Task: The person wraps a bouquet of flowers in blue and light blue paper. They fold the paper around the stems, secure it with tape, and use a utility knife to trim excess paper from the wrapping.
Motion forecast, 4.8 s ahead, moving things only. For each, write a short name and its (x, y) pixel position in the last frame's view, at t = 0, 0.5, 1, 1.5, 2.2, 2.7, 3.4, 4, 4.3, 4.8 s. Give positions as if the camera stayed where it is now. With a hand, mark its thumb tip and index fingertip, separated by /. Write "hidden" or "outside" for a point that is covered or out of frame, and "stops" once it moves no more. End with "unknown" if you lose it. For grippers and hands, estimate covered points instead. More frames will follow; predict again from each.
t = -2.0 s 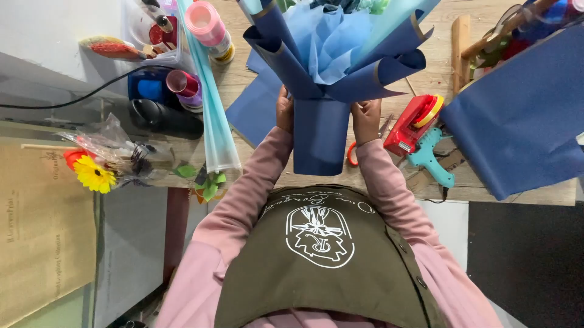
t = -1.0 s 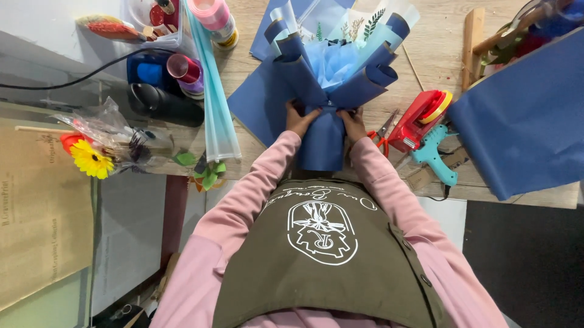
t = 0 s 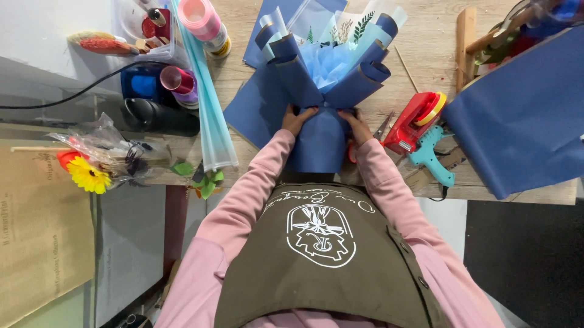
left hand: (319, 107)/(297, 101) (320, 108)/(298, 103) (320, 105)/(298, 106) (312, 105)/(279, 100) (299, 109)/(291, 108) (295, 113)/(292, 112) (300, 116)/(296, 116) (300, 114)/(295, 115) (302, 115)/(298, 114) (302, 114)/(291, 112)

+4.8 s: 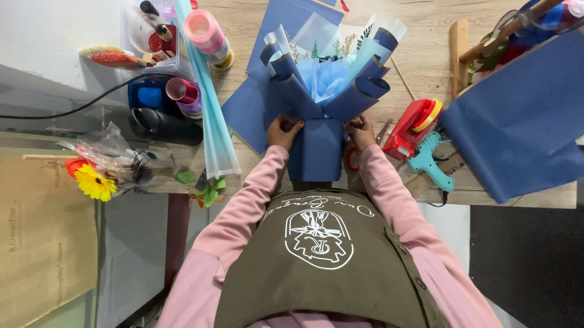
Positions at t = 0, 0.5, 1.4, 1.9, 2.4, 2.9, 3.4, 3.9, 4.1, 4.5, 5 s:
bouquet wrapped in blue paper: (325, 96) (325, 92) (320, 76) (328, 65) (334, 66) (336, 72) (335, 74) (328, 73) (329, 75) (326, 75) (324, 77)
left hand: (304, 122)/(292, 121) (303, 119)/(302, 119) (324, 108)/(307, 88) (339, 96)/(313, 68) (326, 89)/(313, 60) (331, 96)/(306, 64) (335, 95)/(305, 67) (325, 98)/(303, 71) (323, 103)/(305, 77) (321, 101)/(300, 78) (320, 102)/(298, 82)
right hand: (343, 124)/(350, 111) (347, 123)/(348, 112) (342, 105)/(338, 107) (335, 101)/(343, 77) (339, 100)/(351, 72) (333, 94)/(350, 82) (332, 92)/(339, 84) (332, 95)/(337, 85) (327, 99)/(337, 92) (324, 97)/(332, 94) (320, 100)/(333, 100)

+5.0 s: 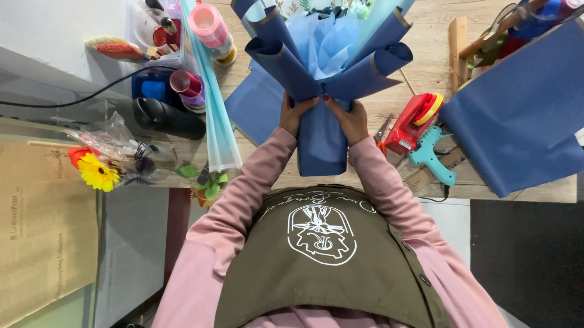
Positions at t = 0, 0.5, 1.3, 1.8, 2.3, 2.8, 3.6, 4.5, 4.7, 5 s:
left hand: (321, 99)/(299, 80) (324, 103)/(300, 78) (293, 101)/(300, 89) (295, 96)/(303, 97) (325, 117)/(313, 94) (319, 108)/(300, 89) (315, 109)/(306, 102) (305, 116)/(303, 98) (301, 123)/(309, 111) (301, 122)/(308, 111)
right hand: (321, 96)/(333, 97) (322, 93)/(336, 95) (330, 105)/(339, 114) (336, 104)/(342, 101) (341, 103)/(346, 98) (335, 111)/(339, 107) (346, 113)/(349, 107) (350, 115)/(348, 114) (345, 111)/(343, 106) (346, 118)/(339, 112)

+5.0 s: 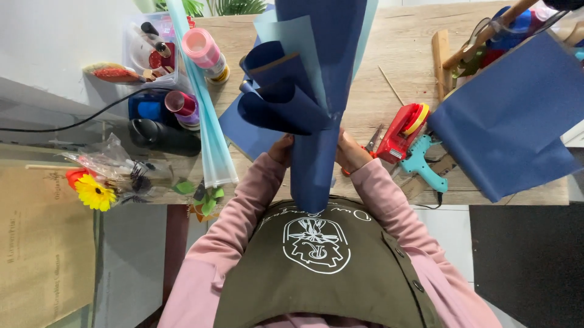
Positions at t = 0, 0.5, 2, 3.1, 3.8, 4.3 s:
bouquet wrapped in blue paper: (312, 96) (317, 88) (324, 96) (317, 106) (313, 119) (310, 119)
left hand: (294, 137)/(301, 126) (299, 130)/(291, 122) (311, 135)/(304, 137) (305, 138)/(289, 131) (308, 139)/(299, 132) (306, 143)/(299, 135)
right hand: (336, 131)/(330, 126) (336, 128)/(330, 119) (339, 133)/(336, 133) (329, 132)/(338, 128) (326, 133)/(329, 132) (322, 134)/(328, 137)

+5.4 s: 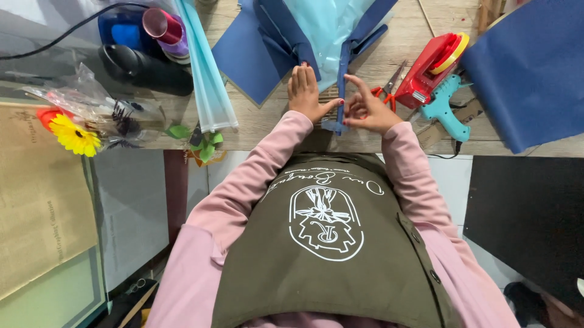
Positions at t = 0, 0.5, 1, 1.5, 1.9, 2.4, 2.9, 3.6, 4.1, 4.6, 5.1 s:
bouquet wrapped in blue paper: (324, 47) (322, 41) (323, 34) (323, 26) (322, 26) (324, 29) (323, 26) (322, 26) (321, 25) (321, 22) (320, 17)
small pale blue strip of tape: (333, 126) (364, 121) (356, 122) stops
right hand: (343, 125)/(345, 77) (374, 117)/(364, 95) (432, 90)/(434, 90) (421, 91)/(419, 95) (405, 99)/(407, 103) (360, 83)/(379, 40) (341, 60)/(349, 40) (339, 61)/(357, 43) (344, 54)/(354, 56) (432, 83)/(442, 87) (416, 82)/(421, 83)

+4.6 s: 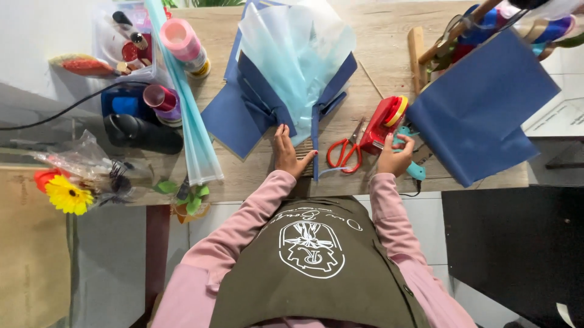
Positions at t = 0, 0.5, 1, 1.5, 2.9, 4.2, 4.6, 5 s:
right hand: (391, 134)/(399, 136) (379, 133)/(383, 134) (378, 139)/(379, 145) (377, 160)/(377, 157) (324, 119)/(331, 101) (315, 116)/(322, 101) (313, 117)/(321, 103) (300, 113)/(304, 97)

